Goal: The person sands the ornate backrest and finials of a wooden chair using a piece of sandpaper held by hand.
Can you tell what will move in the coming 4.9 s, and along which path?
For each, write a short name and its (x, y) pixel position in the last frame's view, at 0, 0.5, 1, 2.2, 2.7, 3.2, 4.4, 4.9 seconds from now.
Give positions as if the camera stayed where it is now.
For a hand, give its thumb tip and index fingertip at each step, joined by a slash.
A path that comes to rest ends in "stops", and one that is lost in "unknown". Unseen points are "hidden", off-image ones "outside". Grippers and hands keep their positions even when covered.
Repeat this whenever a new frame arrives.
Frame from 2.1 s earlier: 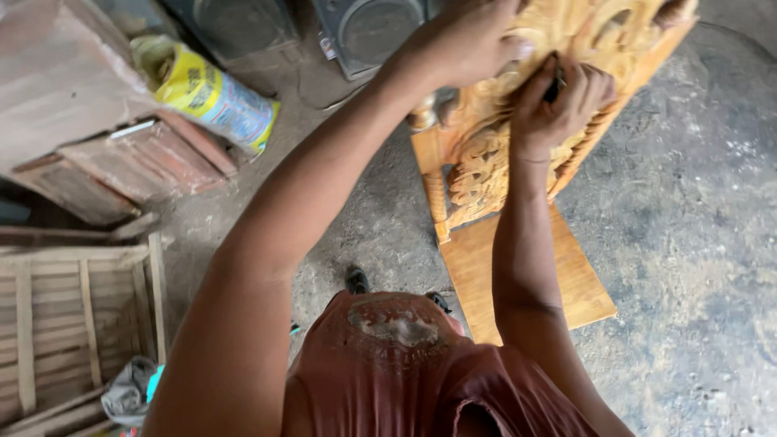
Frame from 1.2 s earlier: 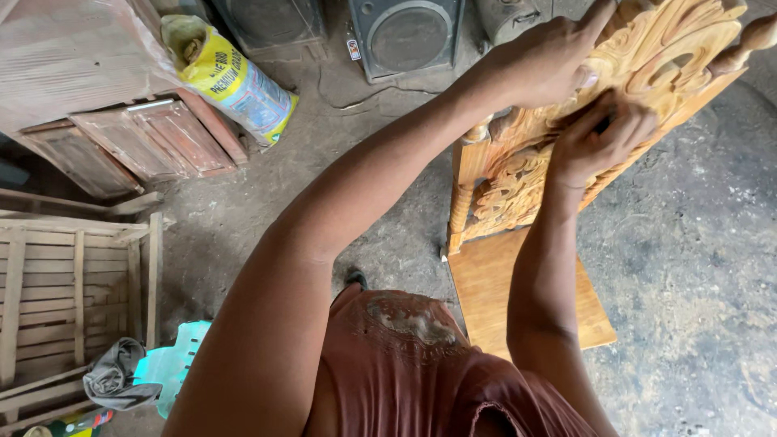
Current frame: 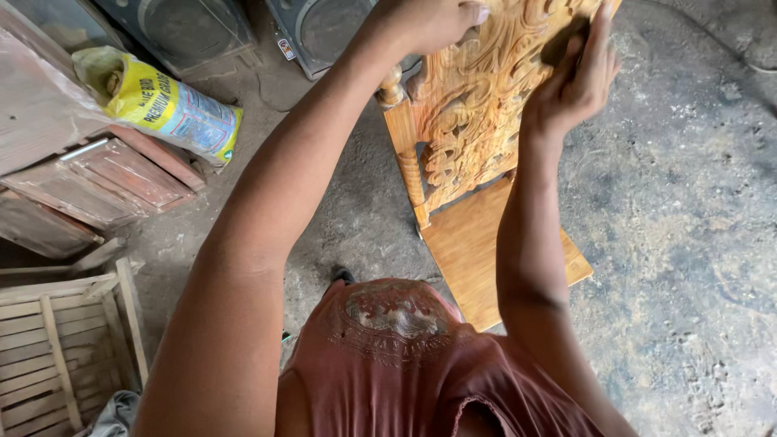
dark folded piece of sandpaper: (562, 45) (465, 146) (432, 163) (452, 163) (465, 134) (431, 157) (409, 31) (381, 47)
left hand: (482, 4)/(471, 8) (489, 18)/(465, 20) (421, 185)/(426, 165) (425, 130)/(421, 126) unknown
right hand: (576, 40)/(603, 18) (467, 146)/(468, 143) (410, 198)/(413, 189) (441, 180)/(447, 152) (444, 150)/(469, 128) (432, 161)/(434, 149) unknown

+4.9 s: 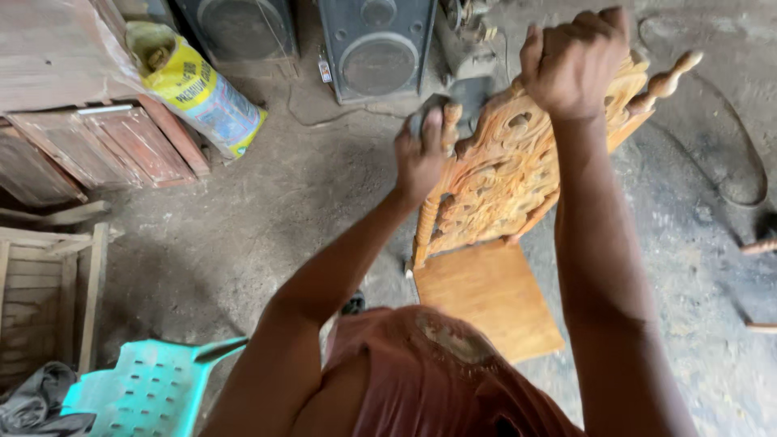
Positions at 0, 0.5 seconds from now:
dark folded piece of sandpaper: (426, 114) (435, 100)

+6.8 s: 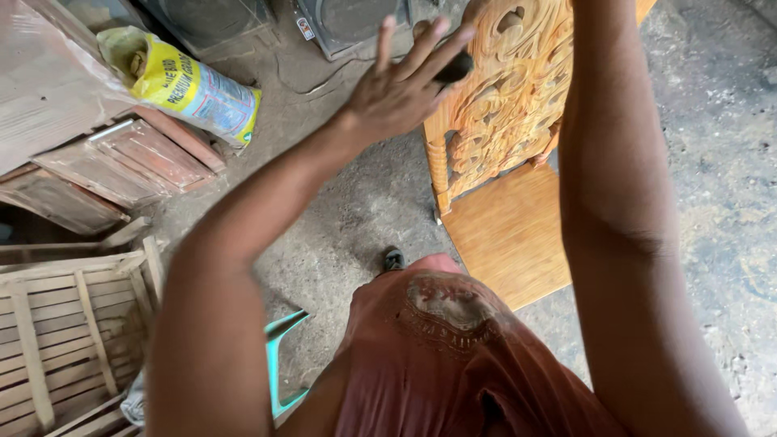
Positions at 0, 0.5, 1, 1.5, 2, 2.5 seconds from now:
dark folded piece of sandpaper: (453, 67) (388, 25) (442, 149) (404, 157) (417, 160) (446, 168)
left hand: (434, 92)/(442, 82) (377, 72)/(377, 46) (413, 139)/(415, 140) (416, 139)/(408, 136) unknown

